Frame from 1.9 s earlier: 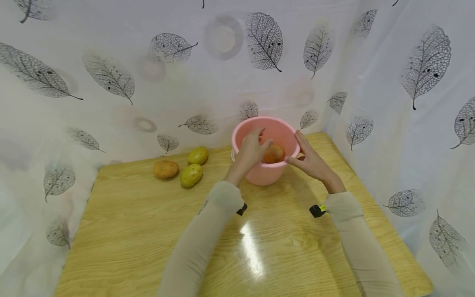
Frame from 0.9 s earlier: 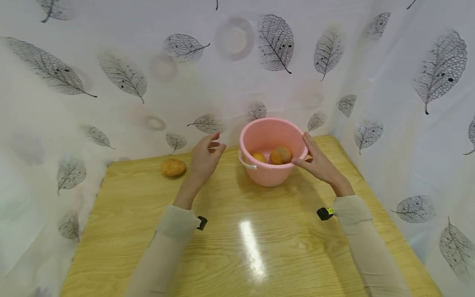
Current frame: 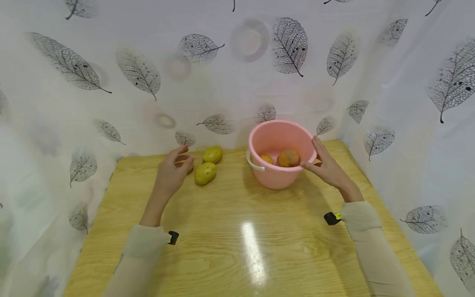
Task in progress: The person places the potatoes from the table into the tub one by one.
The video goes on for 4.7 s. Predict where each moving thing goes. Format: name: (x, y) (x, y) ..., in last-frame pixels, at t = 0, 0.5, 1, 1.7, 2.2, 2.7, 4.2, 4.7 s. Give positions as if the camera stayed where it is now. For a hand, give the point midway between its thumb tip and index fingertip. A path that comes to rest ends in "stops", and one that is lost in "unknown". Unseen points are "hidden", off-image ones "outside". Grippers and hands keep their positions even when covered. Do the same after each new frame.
yellow speckled potato: (206, 173) (206, 173) (206, 173) (206, 172) (207, 172) hidden (204, 155) (198, 142)
left hand: (190, 151) (193, 158) (197, 165) (202, 172) (204, 172) unknown

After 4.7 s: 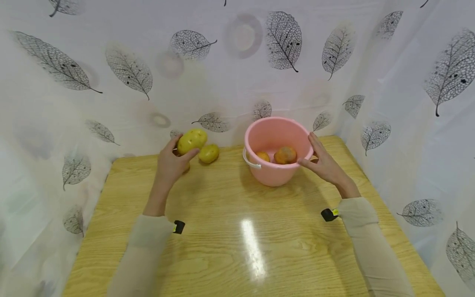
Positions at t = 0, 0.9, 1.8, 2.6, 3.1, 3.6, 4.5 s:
yellow speckled potato: (192, 141) (184, 128) (205, 128) (238, 128) (255, 129) (270, 135) (272, 155)
left hand: (189, 141) (180, 128) (203, 128) (237, 128) (254, 130) (271, 132) (268, 135)

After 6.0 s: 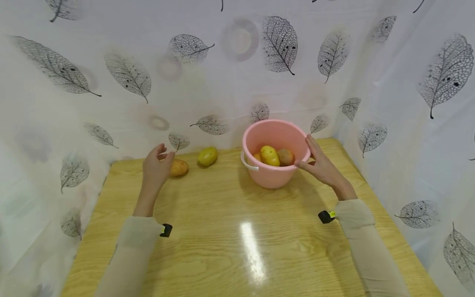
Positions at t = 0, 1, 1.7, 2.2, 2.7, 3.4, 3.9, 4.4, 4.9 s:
orange-brown potato: (177, 167) (177, 166) (177, 166) (176, 165) (173, 166) (169, 157) (165, 147) (162, 141) (178, 137)
left hand: (167, 147) (171, 167) (174, 166) (173, 167) (169, 168) (164, 159) (160, 149) (158, 143) (173, 139)

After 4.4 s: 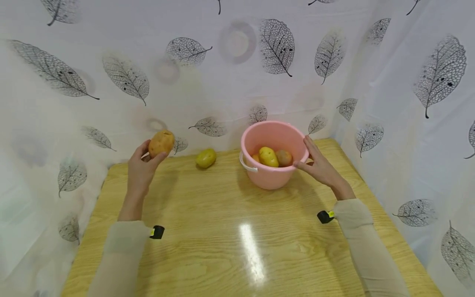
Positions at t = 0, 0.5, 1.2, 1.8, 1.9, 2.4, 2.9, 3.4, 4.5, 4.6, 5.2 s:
orange-brown potato: (161, 144) (177, 139) (204, 137) (229, 136) (233, 137) (251, 137) (257, 138) (258, 156) stops
left hand: (156, 145) (172, 141) (199, 139) (225, 137) (230, 138) (248, 139) (255, 140) (249, 141) (205, 145) (203, 146) (198, 151)

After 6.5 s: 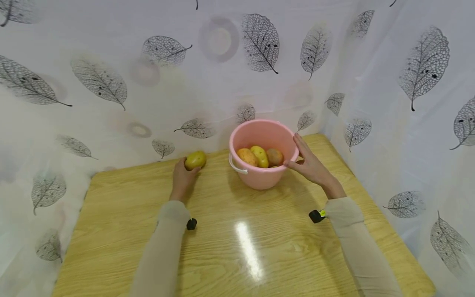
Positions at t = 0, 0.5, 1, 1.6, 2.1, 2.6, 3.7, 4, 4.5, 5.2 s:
smooth yellow-green potato: (195, 161) (197, 160) (198, 160) (200, 161) (199, 161) (198, 160) (193, 151) (191, 148) (192, 145) (205, 142)
left hand: (191, 162) (192, 161) (194, 161) (196, 162) (195, 163) (195, 163) (187, 154) (185, 153) (185, 149) (198, 145)

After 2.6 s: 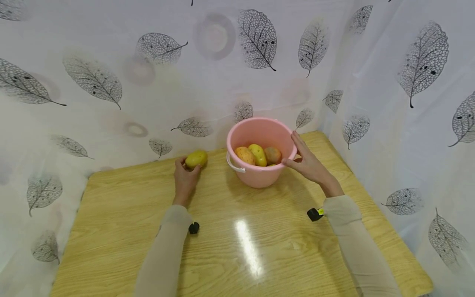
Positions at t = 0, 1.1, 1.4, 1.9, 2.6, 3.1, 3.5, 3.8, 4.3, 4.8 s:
smooth yellow-green potato: (196, 159) (190, 150) (188, 147) (189, 144) (202, 141) (216, 139) (227, 137) (235, 136) (250, 133) (262, 135)
left hand: (193, 162) (184, 153) (182, 152) (182, 148) (195, 144) (210, 141) (222, 139) (229, 138) (244, 135) (257, 135)

